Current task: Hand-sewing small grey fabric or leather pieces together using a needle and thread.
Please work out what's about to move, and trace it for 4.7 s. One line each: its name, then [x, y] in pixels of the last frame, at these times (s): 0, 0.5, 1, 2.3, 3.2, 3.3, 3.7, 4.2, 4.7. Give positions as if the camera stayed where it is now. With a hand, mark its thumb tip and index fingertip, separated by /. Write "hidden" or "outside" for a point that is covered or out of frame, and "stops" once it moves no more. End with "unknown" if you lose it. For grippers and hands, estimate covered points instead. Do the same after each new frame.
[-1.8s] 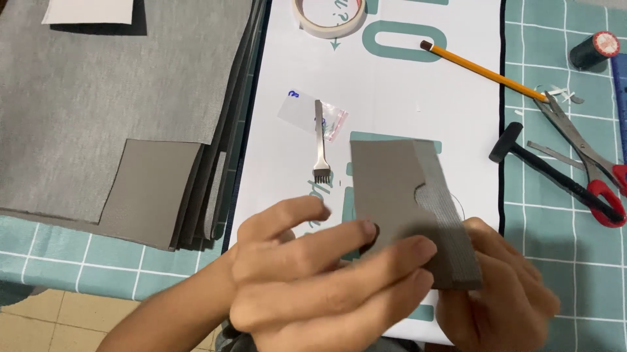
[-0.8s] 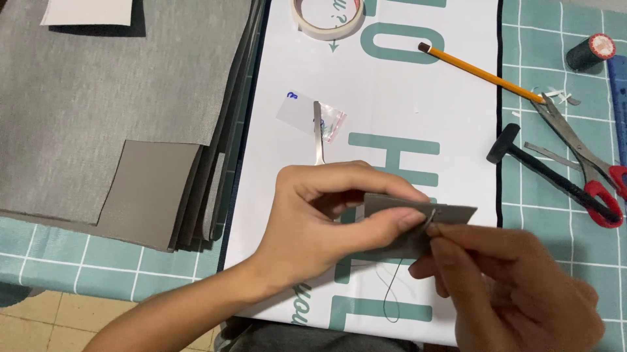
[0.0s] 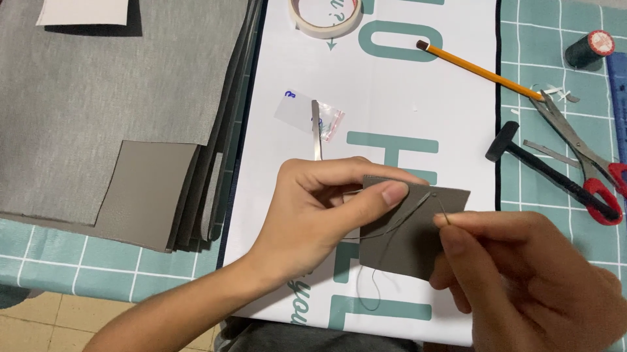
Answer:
grey leather card holder: [411, 229] [420, 220] [414, 218] [411, 217] [407, 214] [409, 213] [411, 220] stops
sewing needle with thread: [445, 214] [440, 202] [442, 207] [440, 213] [439, 219] [440, 220] [440, 223] [437, 216] [437, 216]
left hand: [400, 188]/[418, 186] [404, 208]/[426, 180] [400, 203]/[419, 185] [408, 208]/[425, 190] [408, 214]/[430, 202] [410, 216]/[431, 202] [404, 206]/[429, 204] [405, 207]/[425, 197] [406, 208]/[425, 194]
right hand: [455, 215]/[443, 231] [453, 206]/[443, 218] [447, 207]/[442, 222] [448, 217]/[439, 232] [451, 230]/[439, 236] [452, 228]/[438, 234] [445, 228]/[436, 234] [442, 223]/[433, 229] [442, 220]/[433, 227]

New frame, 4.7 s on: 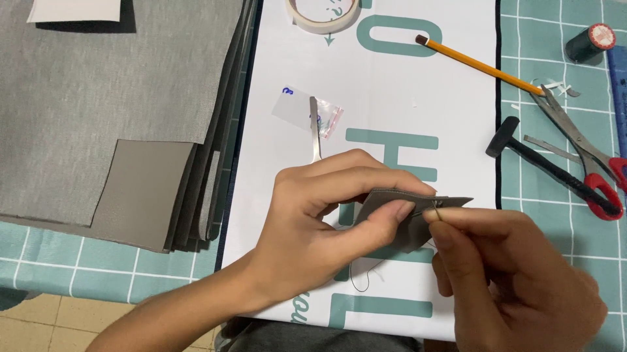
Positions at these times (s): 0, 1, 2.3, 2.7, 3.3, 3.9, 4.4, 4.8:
grey leather card holder: [409, 219] [407, 225] [414, 242] [415, 225] [407, 205] [411, 216] [405, 211] [405, 221]
sewing needle with thread: [438, 213] [439, 209] [445, 217] hidden hidden hidden [439, 237] [435, 225]
left hand: [406, 206]/[426, 192] [406, 197]/[423, 183] [413, 209]/[432, 198] [411, 218]/[434, 204] [406, 275]/[417, 271] [410, 265]/[431, 268] [401, 214]/[419, 201] [402, 201]/[407, 185]
right hand: [443, 218]/[434, 224] [445, 215]/[435, 225] [450, 226]/[449, 256] [446, 235]/[441, 260] [450, 278]/[459, 242] [453, 262]/[453, 312] [472, 274]/[493, 229] [430, 245]/[465, 248]

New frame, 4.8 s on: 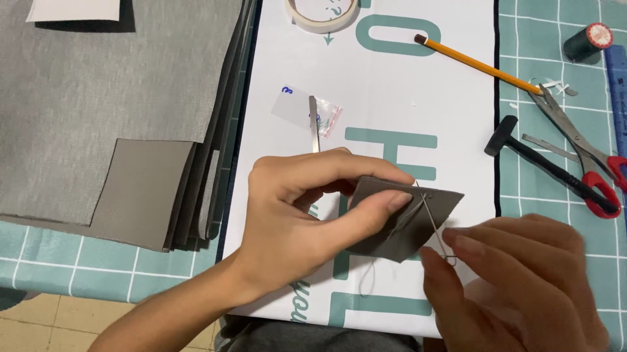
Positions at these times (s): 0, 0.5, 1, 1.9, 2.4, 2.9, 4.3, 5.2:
grey leather card holder: [404, 218] [401, 223] [410, 222] [435, 259] [434, 281] [427, 271] [371, 194] [407, 242]
sewing needle with thread: [433, 223] [429, 211] [429, 208] [447, 201] [451, 181] hidden [439, 202] outside
left hand: [400, 198]/[405, 183] [400, 200]/[409, 186] [402, 202]/[408, 187] [424, 241]/[432, 229] [426, 245]/[439, 233] [425, 229]/[429, 218] [359, 135]/[361, 125] [401, 185]/[410, 168]
right hand: [428, 243]/[463, 245] [427, 219]/[444, 227] [424, 228]/[472, 210] [449, 185]/[437, 195] [445, 182]/[422, 196] [483, 125]/[493, 111] [432, 218]/[420, 227] outside

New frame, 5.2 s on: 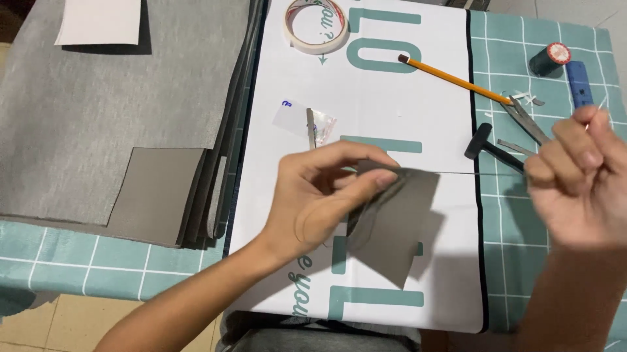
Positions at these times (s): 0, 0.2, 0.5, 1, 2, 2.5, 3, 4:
grey leather card holder: [392, 223] [395, 226] [393, 228] [391, 233] [389, 237] [392, 251] [383, 222] [392, 227]
sewing needle with thread: [599, 110] hidden hidden hidden hidden hidden hidden [385, 105]
left hand: [385, 175]/[392, 161] [389, 185]/[394, 178] [382, 185]/[389, 173] [381, 189]/[387, 177] [385, 199]/[388, 188] [392, 210]/[395, 200] [385, 190]/[387, 184] [391, 187]/[397, 185]
right hand: [594, 115]/[584, 116] [568, 80]/[571, 93] [560, 63]/[569, 66] [606, 38]/[612, 57] unknown

